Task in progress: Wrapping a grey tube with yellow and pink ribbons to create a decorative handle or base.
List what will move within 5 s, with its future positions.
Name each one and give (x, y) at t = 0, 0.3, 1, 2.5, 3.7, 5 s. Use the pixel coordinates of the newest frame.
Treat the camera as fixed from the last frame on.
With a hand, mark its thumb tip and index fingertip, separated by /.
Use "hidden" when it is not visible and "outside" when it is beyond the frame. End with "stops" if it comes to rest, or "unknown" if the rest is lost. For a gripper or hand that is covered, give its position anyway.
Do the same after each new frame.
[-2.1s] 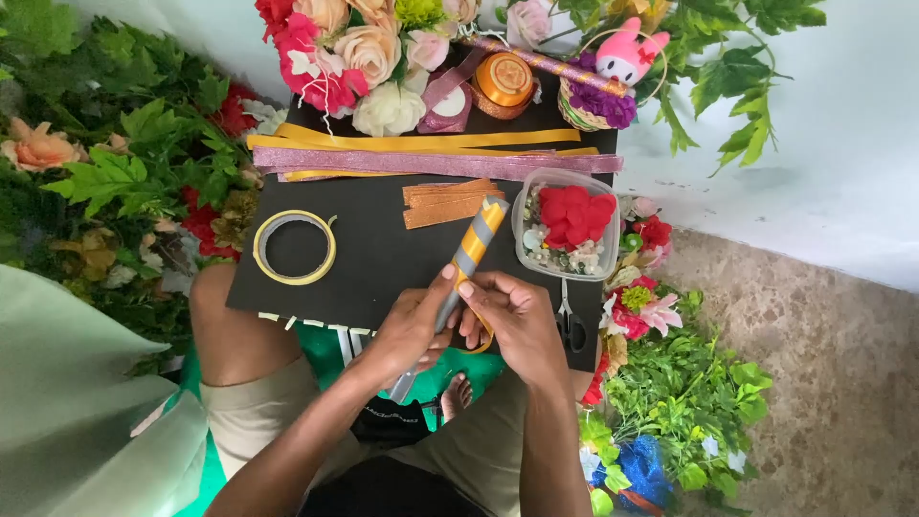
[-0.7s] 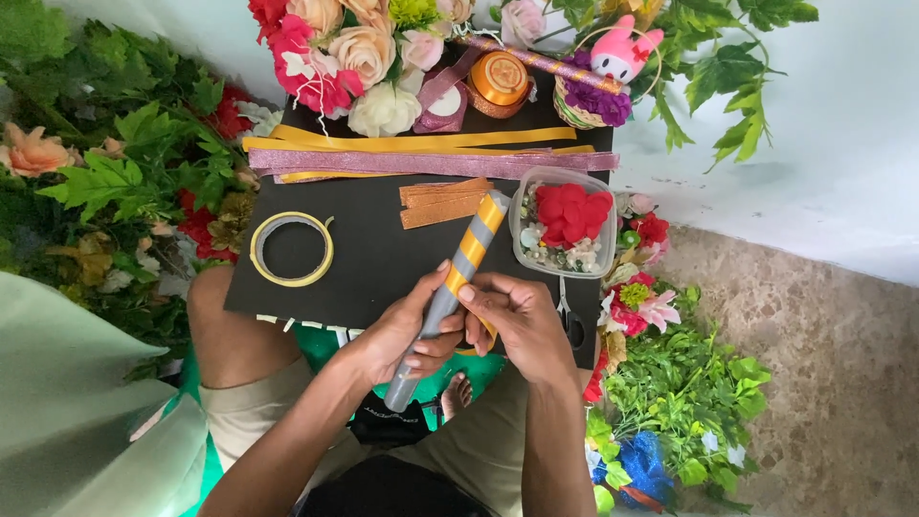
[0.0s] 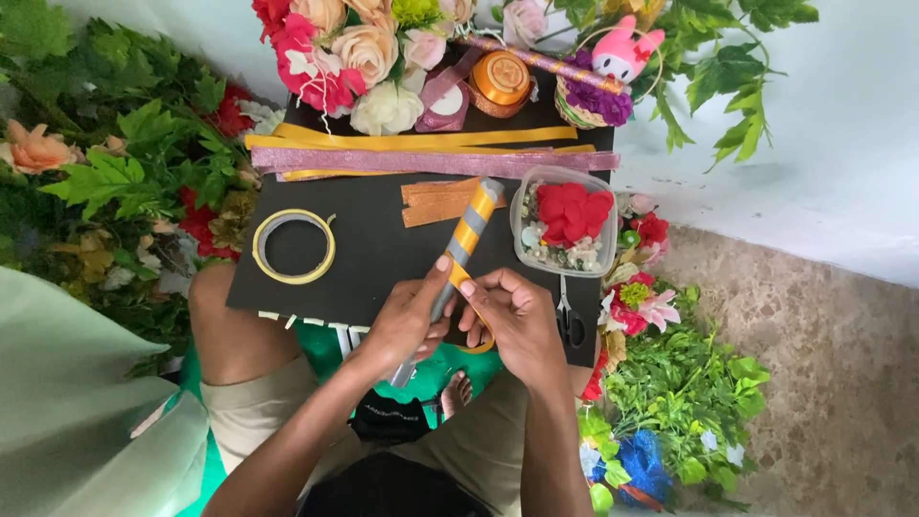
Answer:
grey tube with yellow spiral stripes: (447, 283) (446, 285) (452, 290) (455, 283) (457, 272) (466, 275)
left hand: (448, 257)/(450, 315) (447, 254)/(453, 318) (449, 253)/(451, 326) (453, 255)/(456, 321) (453, 259)/(458, 317) (464, 255)/(473, 320)

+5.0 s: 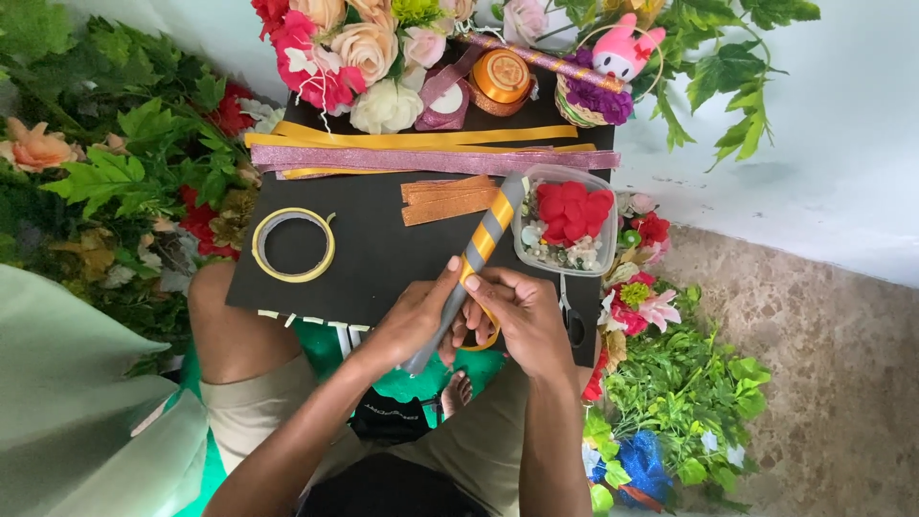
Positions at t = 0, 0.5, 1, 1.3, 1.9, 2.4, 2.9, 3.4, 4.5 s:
left hand: (463, 254)/(472, 319) (457, 259)/(459, 321) (450, 252)/(457, 320) (453, 255)/(455, 324) (465, 264)/(464, 322) (456, 257)/(458, 320) (457, 257)/(455, 327) (463, 263)/(464, 324) (452, 255)/(453, 320)

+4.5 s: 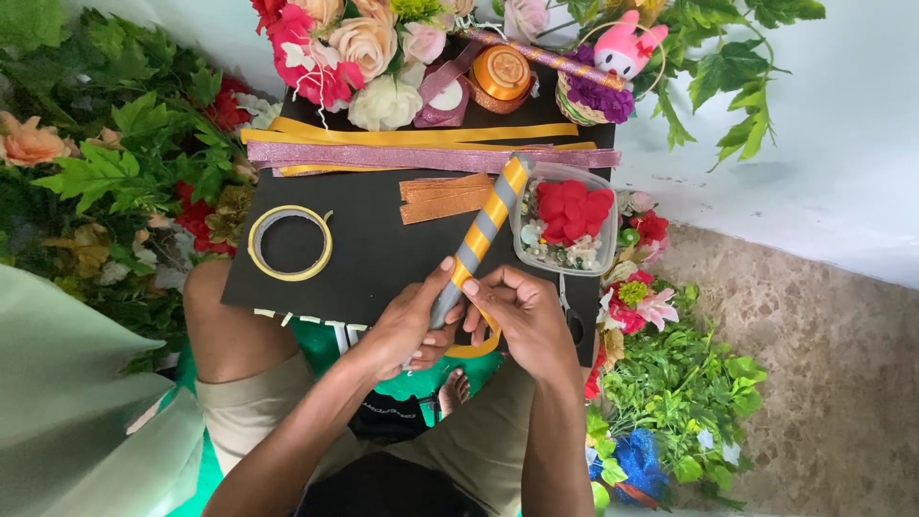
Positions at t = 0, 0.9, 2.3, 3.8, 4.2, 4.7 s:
grey tube with yellow spiral stripes: (468, 257) (472, 252) (482, 248) (483, 248) (483, 245) (473, 234)
yellow satin ribbon: (478, 303) (474, 294) (483, 291) (480, 297) (479, 285) (472, 286)
left hand: (452, 255)/(453, 321) (457, 261)/(456, 320) (468, 251)/(473, 320) (450, 254)/(458, 325) (466, 262)/(468, 322) (453, 257)/(460, 313)
right hand: (465, 285)/(462, 300) (462, 279)/(455, 280) (471, 279)/(466, 279) (466, 288)/(460, 290) (466, 282)/(461, 280) (464, 282)/(463, 294)

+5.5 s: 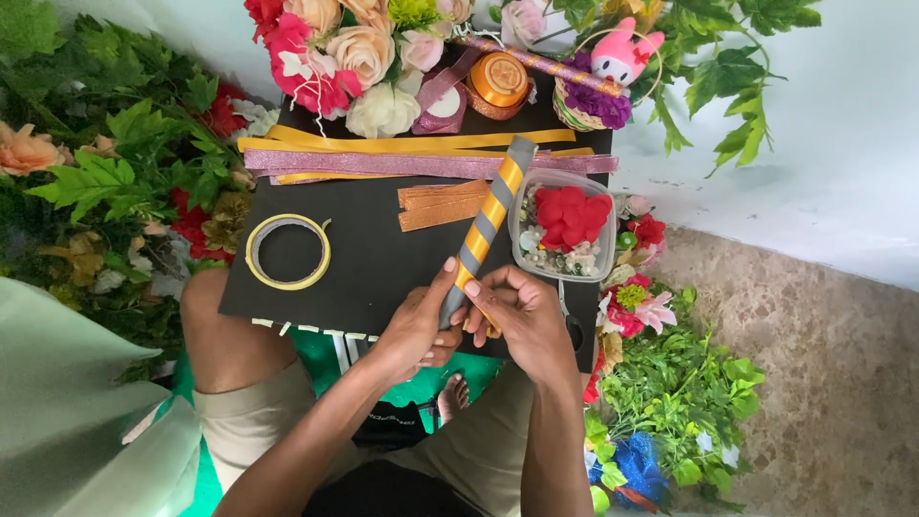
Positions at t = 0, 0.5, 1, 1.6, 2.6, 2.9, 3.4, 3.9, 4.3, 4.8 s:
grey tube with yellow spiral stripes: (478, 240) (485, 248) (478, 243) (478, 239) (489, 246) (479, 239) (477, 236) (480, 238) (485, 248) (465, 268)
yellow satin ribbon: (474, 294) (479, 296) (471, 295) (474, 297) (479, 296) (473, 299) (472, 301) (473, 301) (483, 308) (480, 330)
left hand: (453, 256)/(458, 321) (465, 259)/(470, 326) (458, 265)/(459, 326) (452, 256)/(456, 322) (464, 271)/(467, 329) (458, 267)/(462, 327) (449, 260)/(453, 323) (446, 258)/(450, 324) (463, 272)/(481, 346) (466, 321)/(460, 312)
right hand: (465, 288)/(468, 299) (470, 292)/(464, 285) (464, 294)/(459, 286) (464, 292)/(464, 304) (468, 293)/(463, 296) (464, 293)/(458, 290) (465, 294)/(463, 304) (462, 295)/(459, 288) (471, 305)/(465, 304) (466, 327)/(462, 331)

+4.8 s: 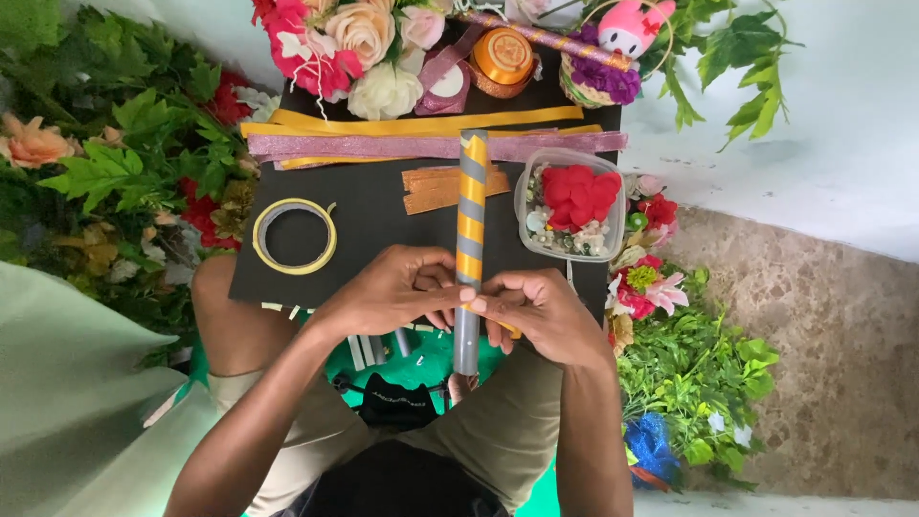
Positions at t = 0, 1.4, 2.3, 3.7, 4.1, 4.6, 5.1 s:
grey tube with yellow spiral stripes: (470, 250) (430, 238) (418, 248) (411, 263) stops
yellow satin ribbon: (485, 312) (482, 285) (496, 281) (501, 278) stops
left hand: (471, 302)/(466, 294) (460, 281)/(455, 264) (455, 254)/(460, 281) (459, 266)/(456, 270) (461, 265)/(451, 269) (462, 262)/(446, 263) (461, 266)/(445, 259)
right hand: (472, 308)/(467, 313) (469, 285)/(464, 297) (466, 288)/(477, 274) (482, 289)/(479, 278) (479, 286)/(476, 276) (478, 284)/(477, 273) (483, 278)/(481, 267)

